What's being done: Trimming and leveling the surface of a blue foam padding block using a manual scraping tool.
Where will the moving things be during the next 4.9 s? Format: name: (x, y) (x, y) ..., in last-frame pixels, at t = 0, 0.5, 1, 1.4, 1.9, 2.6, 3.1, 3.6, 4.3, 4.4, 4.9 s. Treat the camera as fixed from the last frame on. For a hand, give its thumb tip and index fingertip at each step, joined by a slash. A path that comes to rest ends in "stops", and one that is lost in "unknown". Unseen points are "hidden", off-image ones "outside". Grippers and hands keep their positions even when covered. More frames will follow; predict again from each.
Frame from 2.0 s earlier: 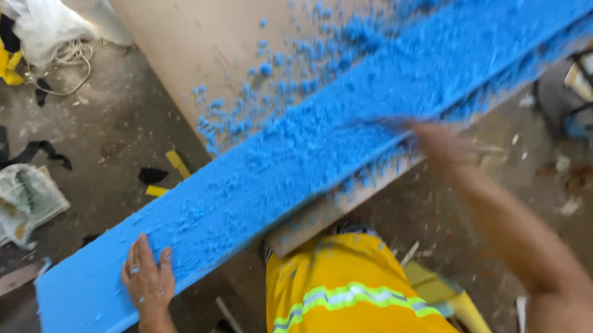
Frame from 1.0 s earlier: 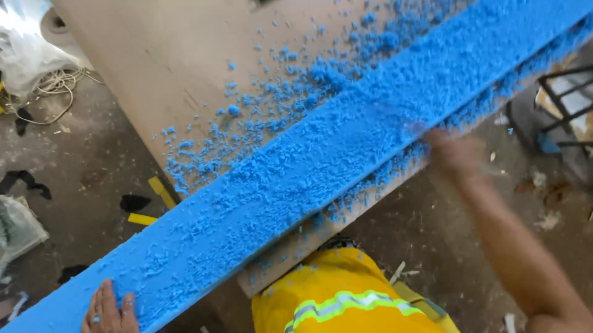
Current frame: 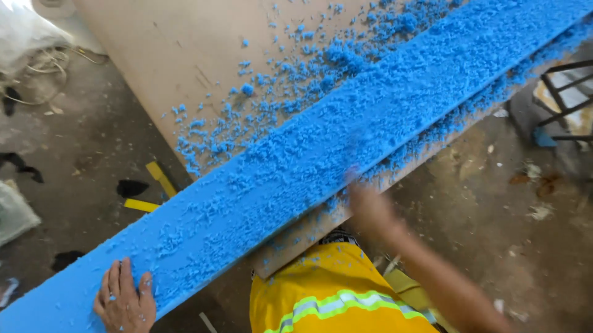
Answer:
thin metal scraping blade: (356, 183) (279, 227) (280, 248) (216, 284) (289, 256) (199, 288) (210, 269) (263, 224) (385, 196) (304, 233) (340, 191)
left hand: (146, 270)/(127, 262) (149, 276)/(124, 264) (139, 283)/(118, 270) (131, 290)/(114, 271) (268, 275)/(260, 245) (107, 305)/(90, 292) (101, 309)/(81, 298) (95, 312)/(82, 297) (126, 293)/(108, 280) (188, 275)/(165, 259) (209, 261)/(182, 243)
right hand: (354, 200)/(348, 184) (283, 249)/(282, 219) (271, 259)/(283, 256) (222, 309)/(210, 279) (291, 277)/(287, 263) (211, 302)/(183, 285) (224, 284)/(195, 271) (277, 243)/(256, 230) (403, 223)/(389, 197) (321, 251)/(302, 237) (344, 203)/(333, 193)

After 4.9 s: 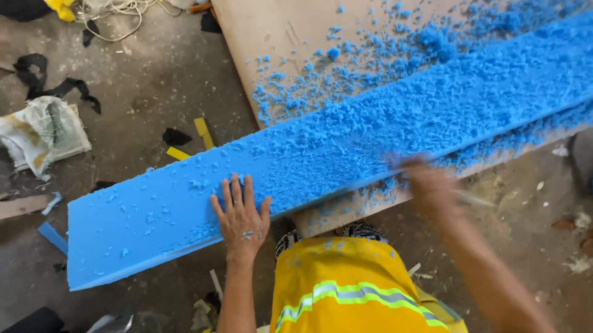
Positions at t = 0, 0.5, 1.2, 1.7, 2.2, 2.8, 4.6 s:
thin metal scraping blade: (408, 166) (366, 175) (537, 123) (477, 143) (443, 150) (554, 99) (415, 240)
left hand: (270, 199)/(247, 176) (271, 196)/(250, 174) (272, 196)/(252, 177) (275, 193)/(256, 175) (270, 191)/(251, 177) (265, 190)/(245, 179) (301, 206)/(296, 169)
right hand: (411, 179)/(399, 168) (396, 172)/(379, 170) (541, 146)/(525, 125) (490, 159)/(482, 157) (470, 152)/(449, 145) (560, 123)/(545, 105) (417, 232)/(411, 230)

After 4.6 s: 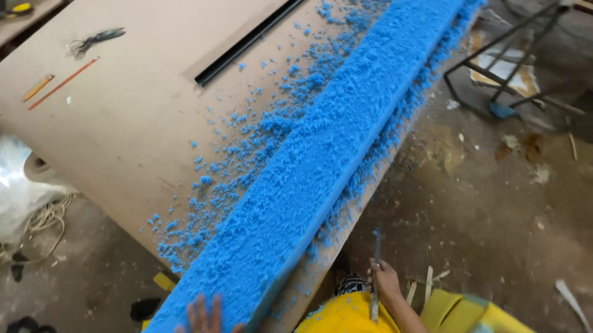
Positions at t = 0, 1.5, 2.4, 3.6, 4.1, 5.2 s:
thin metal scraping blade: (376, 268) outside outside outside outside outside
left hand: (249, 320)/(223, 291) outside outside outside outside outside
right hand: (372, 261)/(369, 260) outside outside outside outside outside

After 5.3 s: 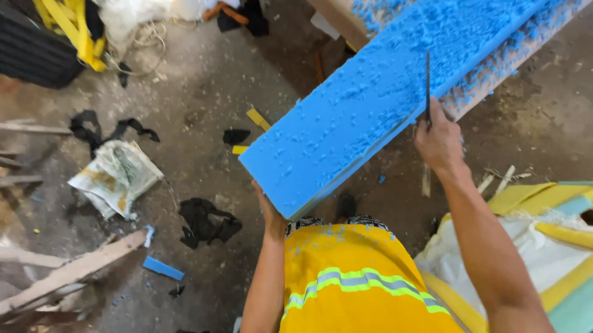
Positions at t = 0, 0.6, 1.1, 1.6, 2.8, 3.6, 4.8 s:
thin metal scraping blade: (428, 116) (347, 186) (303, 230) (361, 174) (377, 136) (407, 117) (313, 189)
left hand: (269, 174)/(271, 173) (257, 180)/(267, 183) (259, 181)/(271, 186) (261, 183)/(275, 191) (273, 176)/(291, 183) (267, 172)/(281, 172) (269, 142)/(264, 150)
right hand: (422, 124)/(426, 101) (341, 200)/(339, 175) (317, 243)/(311, 216) (381, 190)/(352, 170) (392, 140)/(371, 128) (424, 126)/(408, 119) (313, 207)/(316, 181)

